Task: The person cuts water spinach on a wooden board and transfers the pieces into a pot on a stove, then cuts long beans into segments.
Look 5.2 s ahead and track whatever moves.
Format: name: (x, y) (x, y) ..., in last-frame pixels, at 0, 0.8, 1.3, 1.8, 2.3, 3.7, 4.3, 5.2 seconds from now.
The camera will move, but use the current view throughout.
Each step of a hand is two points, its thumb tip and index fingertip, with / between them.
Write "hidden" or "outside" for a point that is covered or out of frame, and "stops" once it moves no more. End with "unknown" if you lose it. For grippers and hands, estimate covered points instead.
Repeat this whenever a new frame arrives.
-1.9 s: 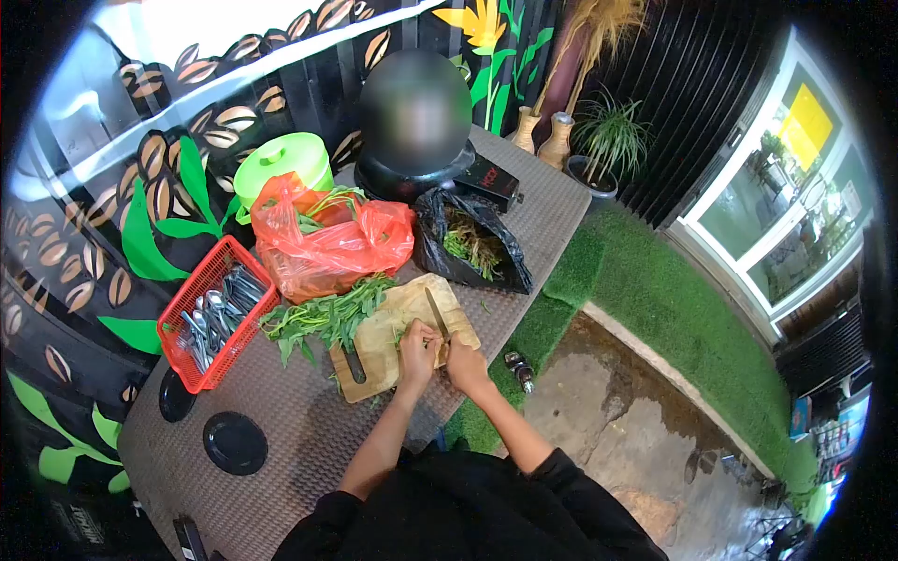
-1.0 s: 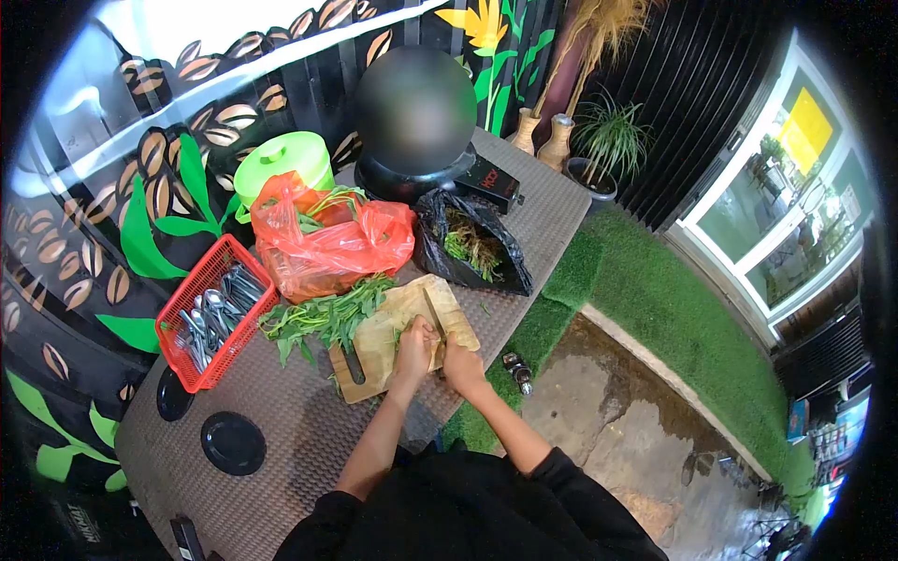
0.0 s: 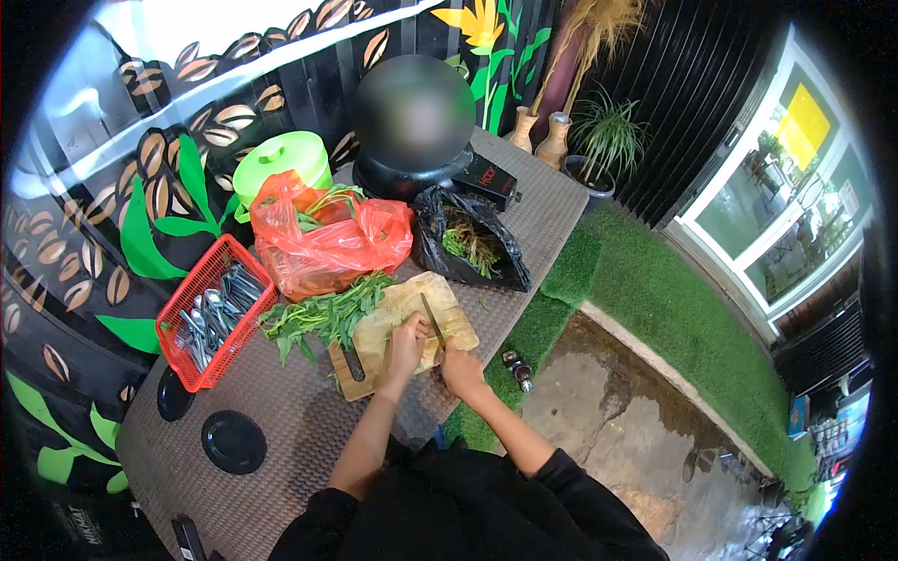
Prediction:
small bunch of water spinach: (418, 331) (409, 332) (405, 333) (401, 326) (394, 335) (404, 340) stops
left hand: (425, 333)/(427, 323) (425, 336)/(422, 328) (422, 338)/(419, 330) (418, 336)/(415, 319) (414, 340)/(411, 331) (415, 340)/(415, 330) (414, 336)/(414, 335) (410, 340)/(412, 337)
right hand: (445, 351)/(452, 345) (440, 348)/(445, 337) (437, 359)/(444, 348) (432, 347)/(437, 340) (431, 352)/(437, 345) (436, 360)/(443, 351) (427, 355)/(435, 347) (429, 357)/(439, 352)

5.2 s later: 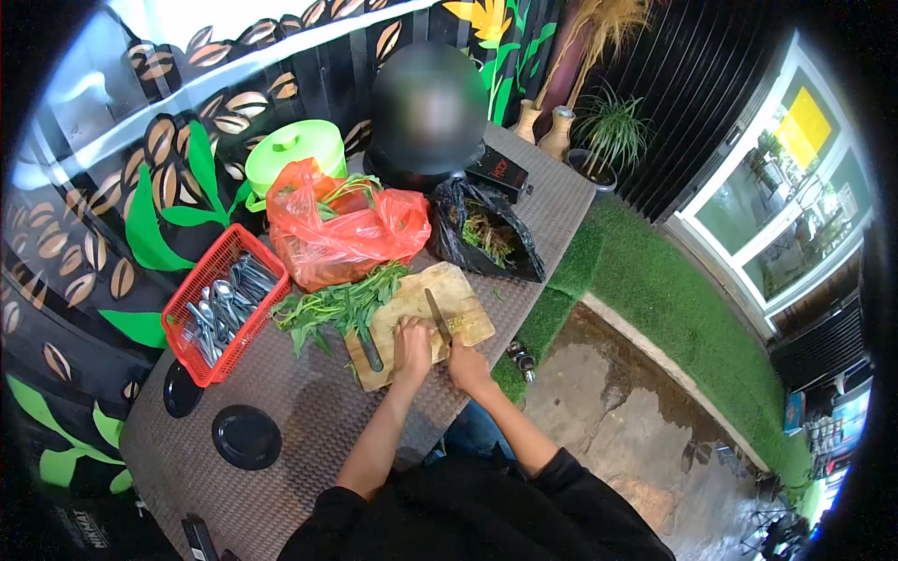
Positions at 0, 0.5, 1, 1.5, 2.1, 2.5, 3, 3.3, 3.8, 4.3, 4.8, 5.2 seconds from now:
kitchen knife: (442, 325) (439, 324) (441, 336) (442, 344) (441, 343) (442, 342) stops
small bunch of water spinach: (425, 328) (424, 327) (409, 337) (410, 341) (404, 334) (398, 325) (399, 315) (405, 325) (427, 339) (422, 337) (431, 336) (432, 340)
left hand: (430, 330)/(431, 326) (425, 325)/(430, 323) (400, 330)/(393, 336) (406, 338)/(399, 347) (397, 324)/(392, 329) (395, 324)/(398, 324) (388, 322)/(392, 325) (398, 326)/(399, 326) (428, 339)/(430, 336) (423, 329)/(424, 324) (435, 332)/(434, 328) (433, 339)/(434, 330)
right hand: (449, 346)/(458, 341) (445, 342)/(455, 338) (447, 350)/(457, 349) (448, 361)/(459, 360) (449, 361)/(459, 360) (450, 360)/(460, 357) (451, 360)/(460, 358) (452, 358)/(460, 355) (458, 364)/(468, 361) (453, 366)/(465, 366) (455, 355)/(466, 349) (452, 358)/(462, 351)

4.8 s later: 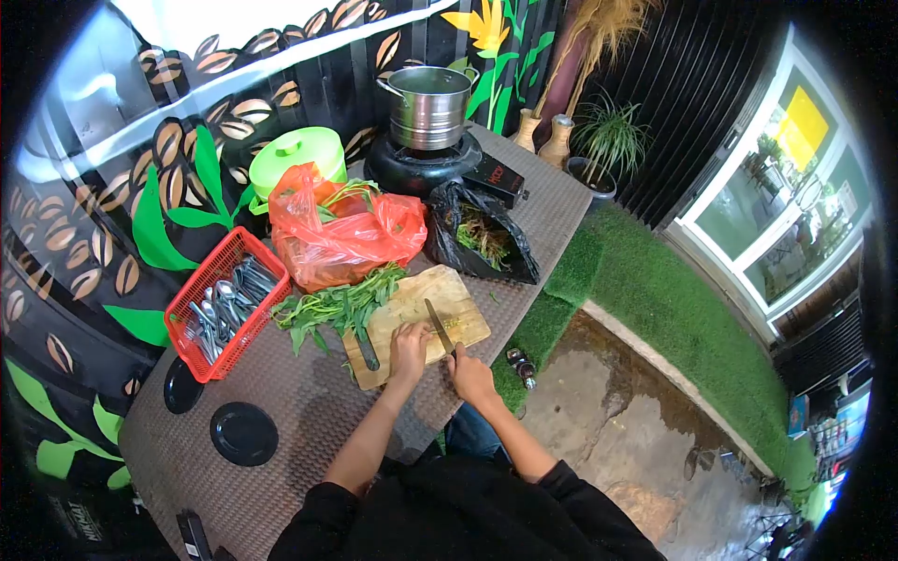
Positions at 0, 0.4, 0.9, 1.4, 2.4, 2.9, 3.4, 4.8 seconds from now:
kitchen knife: (443, 337) (443, 338) (432, 325) stops
left hand: (430, 331)/(429, 328) (428, 337)/(429, 330) (423, 332)/(415, 314) (421, 334)/(415, 320) (421, 334)/(412, 327) (422, 337)/(418, 329) (419, 340)/(419, 336) (423, 332)/(419, 323)
right hand: (449, 354)/(460, 349) (447, 357)/(456, 350) (441, 347)/(450, 340) (444, 348)/(448, 341) (430, 350)/(442, 348) (438, 347)/(449, 345) (435, 343)/(439, 336) (437, 351)/(447, 348)

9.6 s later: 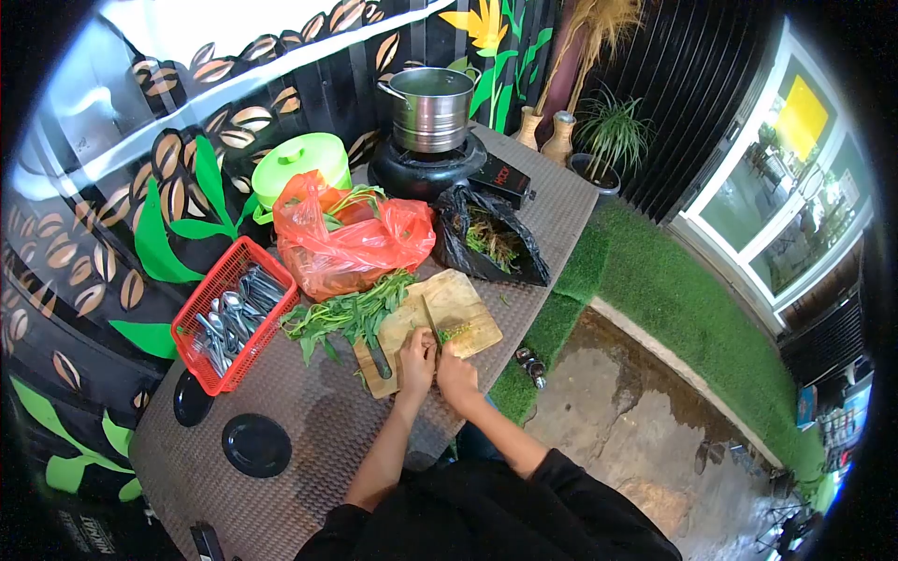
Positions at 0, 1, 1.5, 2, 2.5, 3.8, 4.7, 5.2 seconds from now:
kitchen knife: (435, 332) (430, 334) (430, 337) (428, 334) (426, 343) (469, 331) (443, 327) (445, 326)
left hand: (434, 342)/(431, 331) (427, 344)/(425, 333) (427, 346)/(424, 334) (423, 348)/(419, 337) (422, 347)/(412, 344) (430, 338)/(428, 334) (440, 342)/(440, 338) (441, 341)/(440, 339)
right hand: (440, 355)/(450, 351) (435, 358)/(446, 354) (433, 355)/(442, 351) (434, 355)/(441, 349) (431, 362)/(440, 358) (473, 348)/(486, 347) (452, 349)/(462, 344) (456, 347)/(460, 342)

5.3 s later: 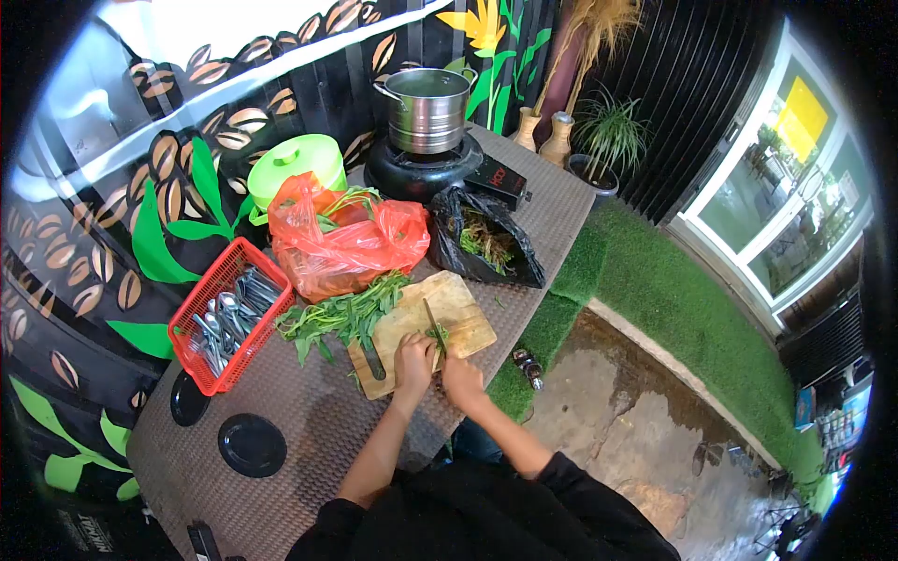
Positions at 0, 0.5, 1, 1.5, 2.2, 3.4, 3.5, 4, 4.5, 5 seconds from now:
kitchen knife: (438, 335) (441, 332) (437, 329) (447, 326) (444, 329) (437, 335) (439, 328) (448, 201) (445, 54) (437, 58)
small bunch of water spinach: (435, 337) (436, 339) (433, 338) (434, 337) (433, 335) (432, 338) (434, 331) (437, 200) (438, 56) (431, 62)
left hand: (432, 342)/(433, 340) (431, 342)/(431, 339) (430, 341)/(428, 334) (428, 341)/(428, 332) (431, 338)/(429, 320) (431, 339)/(432, 326) (430, 333)/(432, 319) (436, 204)/(435, 189) (435, 57)/(432, 49) (423, 65)/(421, 57)
right hand: (445, 355)/(453, 351) (447, 349)/(456, 345) (443, 344)/(453, 343) (452, 340)/(460, 339) (453, 343)/(463, 347) (448, 350)/(448, 361) (449, 343)/(449, 359) (460, 209)/(461, 237) (453, 56)/(456, 75) (445, 60)/(450, 76)

